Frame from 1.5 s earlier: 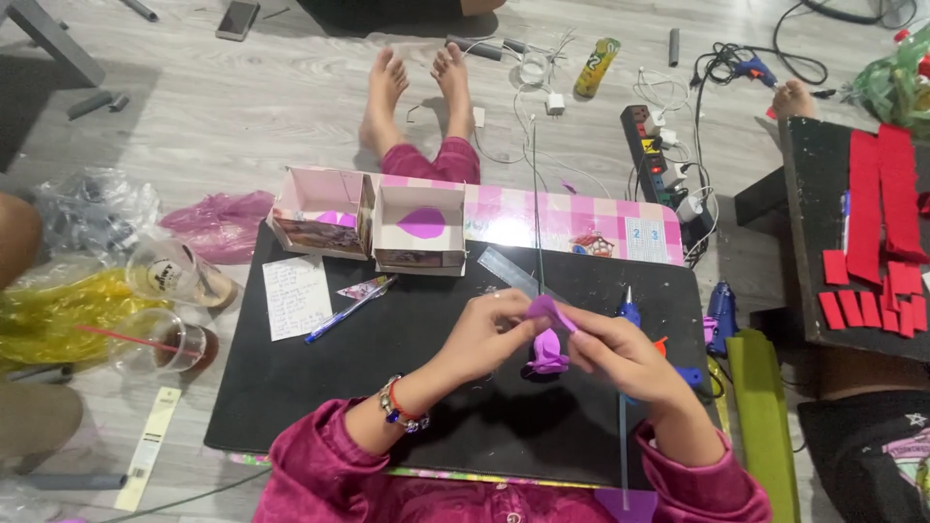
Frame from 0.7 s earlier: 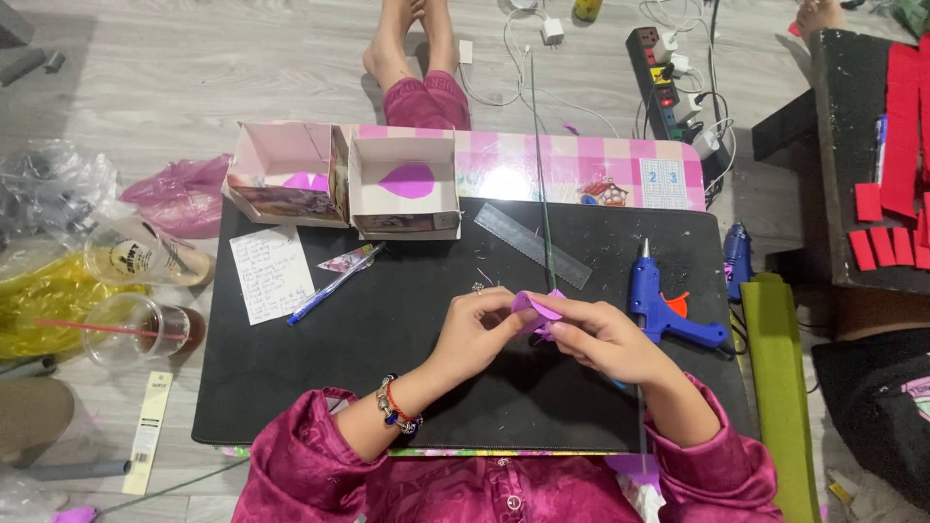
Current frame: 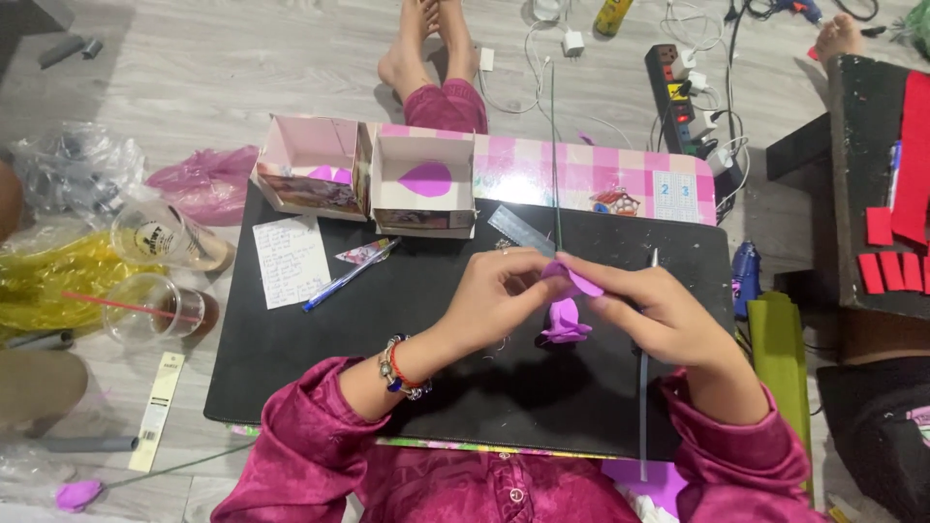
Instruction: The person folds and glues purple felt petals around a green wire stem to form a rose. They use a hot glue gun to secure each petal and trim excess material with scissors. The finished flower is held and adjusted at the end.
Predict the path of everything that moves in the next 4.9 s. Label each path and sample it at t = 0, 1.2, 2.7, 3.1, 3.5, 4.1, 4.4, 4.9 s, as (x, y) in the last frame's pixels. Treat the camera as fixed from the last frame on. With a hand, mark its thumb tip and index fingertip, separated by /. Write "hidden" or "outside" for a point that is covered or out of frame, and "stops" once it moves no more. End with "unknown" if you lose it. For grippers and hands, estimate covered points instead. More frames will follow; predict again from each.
purple felt petal: (571, 276) (586, 285) (541, 288) (541, 269) (551, 287) (532, 257) (549, 281) (548, 285)
blue-handled scissors: hidden hidden hidden (631, 305) (620, 297) (605, 286) (608, 285) (614, 282)
left hand: (569, 279)/(569, 282) (574, 290)/(592, 288) (552, 281)/(552, 286) (535, 269)/(538, 267) (553, 290)/(552, 284) (527, 260)/(526, 264) (545, 277)/(548, 279) (549, 284)/(552, 285)
right hand: (600, 298)/(566, 259) (630, 302)/(588, 282) (575, 293)/(540, 278) (615, 312)/(612, 309) (577, 294)/(546, 274) (610, 287)/(593, 289) (579, 295)/(557, 250) (582, 292)/(550, 271)

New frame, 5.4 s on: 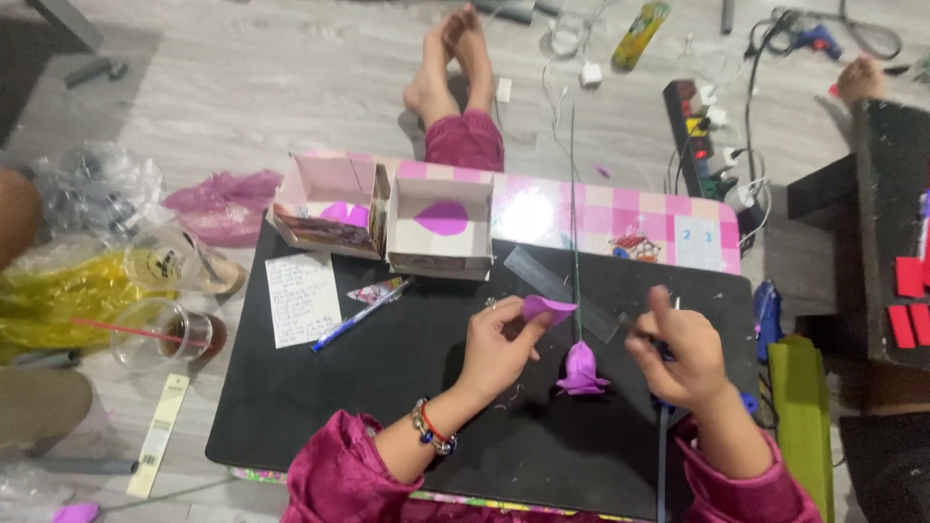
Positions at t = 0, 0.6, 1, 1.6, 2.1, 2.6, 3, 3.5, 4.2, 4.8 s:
purple felt petal: (546, 308) (556, 322) (578, 344) (580, 361) (588, 353) (592, 365) (598, 360) (572, 348) (542, 326) (568, 354)
left hand: (548, 316)/(547, 324) (555, 319)/(558, 318) (569, 333)/(567, 339) (564, 346)/(566, 350) (578, 347)/(584, 345) (577, 354)/(588, 348) (581, 350)/(586, 353) (569, 346)/(567, 351) (552, 325)/(552, 330) (567, 346)/(568, 340)
right hand: (636, 338)/(651, 287) (583, 322)/(560, 312) (599, 354)/(568, 309) (616, 366)/(574, 343) (620, 357)/(582, 341) (626, 382)/(588, 356) (637, 371)/(602, 347) (595, 366)/(573, 319) (578, 337)/(551, 316) (589, 359)/(556, 328)

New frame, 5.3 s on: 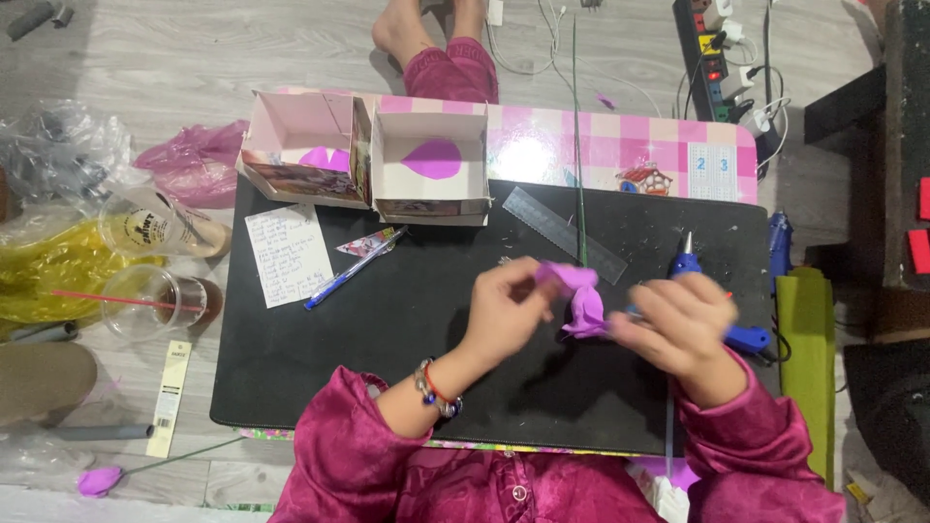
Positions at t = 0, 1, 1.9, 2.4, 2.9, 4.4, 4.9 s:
purple felt petal: (567, 276) (581, 299) (577, 298) (580, 319) (576, 291) (564, 282) (557, 274)
blue-handled scissors: (634, 317) hidden (619, 362) (625, 317) (615, 315) (602, 309) (608, 322)
left hand: (562, 284)/(564, 283) (563, 291)/(577, 284) (563, 288)/(576, 279) (577, 306)/(585, 302) (567, 289)/(571, 273) (560, 282)/(567, 271) (556, 277)/(563, 266)
right hand: (615, 318)/(610, 320) (595, 312)/(587, 311) (608, 365)/(609, 364) (615, 316)/(585, 312) (593, 323)/(580, 243) (588, 310)/(582, 276) (598, 322)/(605, 327)

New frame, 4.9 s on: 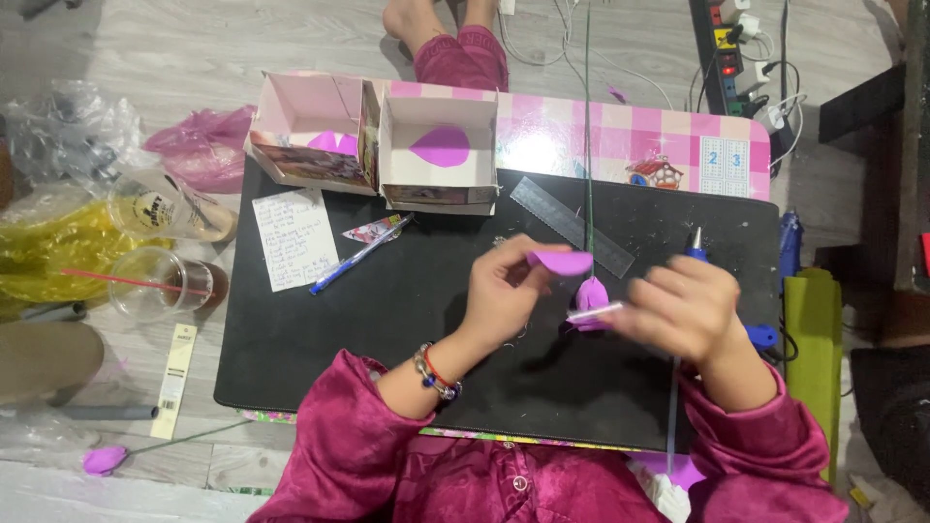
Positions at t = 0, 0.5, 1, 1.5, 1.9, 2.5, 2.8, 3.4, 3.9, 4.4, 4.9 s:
purple felt petal: (561, 261) (555, 246) (570, 265) (580, 287) (570, 294) (561, 287) (544, 235) (557, 255) (571, 288) (566, 292) (567, 283)
blue-handled scissors: (612, 309) (628, 330) (638, 330) hidden hidden hidden (628, 344) (601, 334) (595, 322) (589, 309) (584, 297)
left hand: (559, 264)/(567, 253) (551, 251)/(560, 237) (567, 266)/(572, 263) (576, 277)/(584, 270) (572, 278)/(575, 275) (567, 273)/(573, 268) (540, 238)/(543, 236) (549, 254)/(561, 245) (569, 271)/(580, 266) (571, 275)/(579, 272) (569, 271)/(577, 264)
right hand: (602, 310)/(609, 314) (619, 333)/(659, 322) (625, 323)/(628, 325) (593, 299)/(583, 290) (591, 295)/(563, 267) (592, 284)/(568, 268) (620, 341)/(609, 351) (595, 322)/(594, 324) (586, 289)/(574, 280) (584, 285)/(567, 274) (578, 298)/(589, 286)

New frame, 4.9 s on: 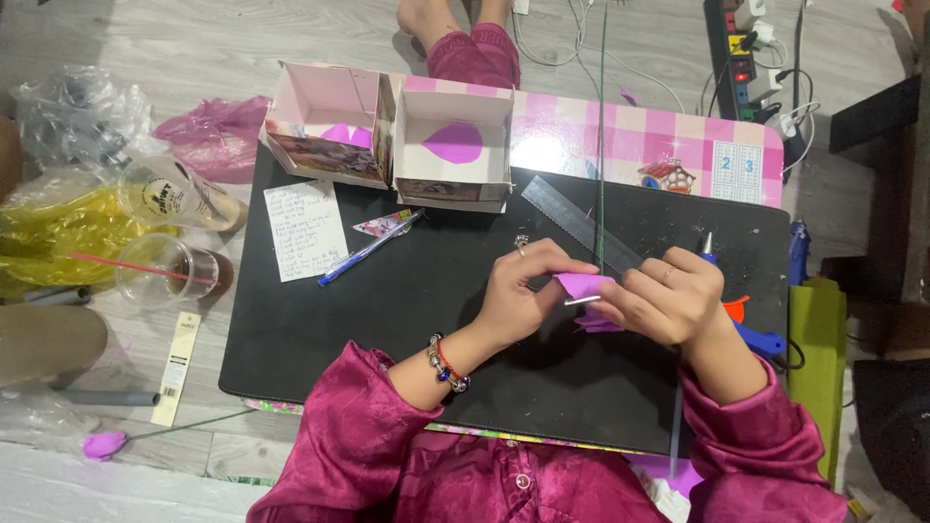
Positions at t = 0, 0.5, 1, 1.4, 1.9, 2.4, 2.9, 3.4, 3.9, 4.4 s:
purple felt petal: (581, 285) (580, 288) (586, 295) (594, 303) (586, 305) (572, 278) (585, 302) (587, 297) (584, 285) (592, 304)
blue-handled scissors: (597, 299) hidden hidden hidden hidden (617, 320) (614, 314) (612, 309) (610, 303) hidden
left hand: (583, 273)/(593, 266) (587, 285)/(592, 274) (586, 282)/(593, 273) (595, 290)/(600, 284) (590, 290)/(596, 283) (569, 268)/(577, 260) (592, 292)/(596, 283) (591, 292)/(599, 280) (580, 273)/(591, 261) (594, 292)/(603, 286)
right hand: (592, 300)/(603, 289) (613, 303)/(593, 276) (606, 315)/(610, 292) (628, 313)/(609, 313) (608, 301)/(601, 283) (610, 318)/(625, 327) (617, 302)/(599, 280) (620, 298)/(596, 275) (604, 310)/(619, 299) (606, 303)/(582, 292)

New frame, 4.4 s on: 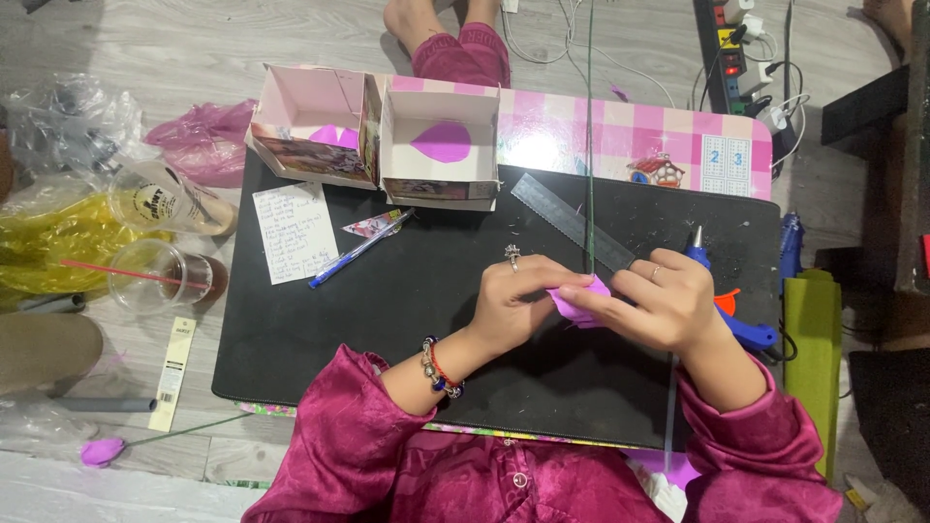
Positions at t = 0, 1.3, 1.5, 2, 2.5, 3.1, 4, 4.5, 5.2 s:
purple felt petal: (578, 299) (559, 271) (574, 295) (561, 267) (570, 295) (563, 272) (573, 294) stops
blue-handled scissors: hidden (606, 294) (610, 308) (624, 346) (609, 323) (593, 298) hidden hidden hidden
left hand: (580, 287)/(589, 281) (561, 268)/(570, 252) (577, 285)/(581, 276) (560, 266)/(569, 258) (575, 283)/(580, 274) (563, 266)/(571, 255) (579, 281)/(582, 279) (572, 277)/(575, 269) (575, 278)/(578, 269)
right hand: (591, 298)/(568, 287) (591, 300)/(609, 281) (594, 291)/(577, 267) (610, 335)/(609, 342) (599, 298)/(574, 276) (586, 301)/(601, 293) (596, 289)/(576, 275) (586, 296)/(587, 262) (587, 287)/(608, 295)

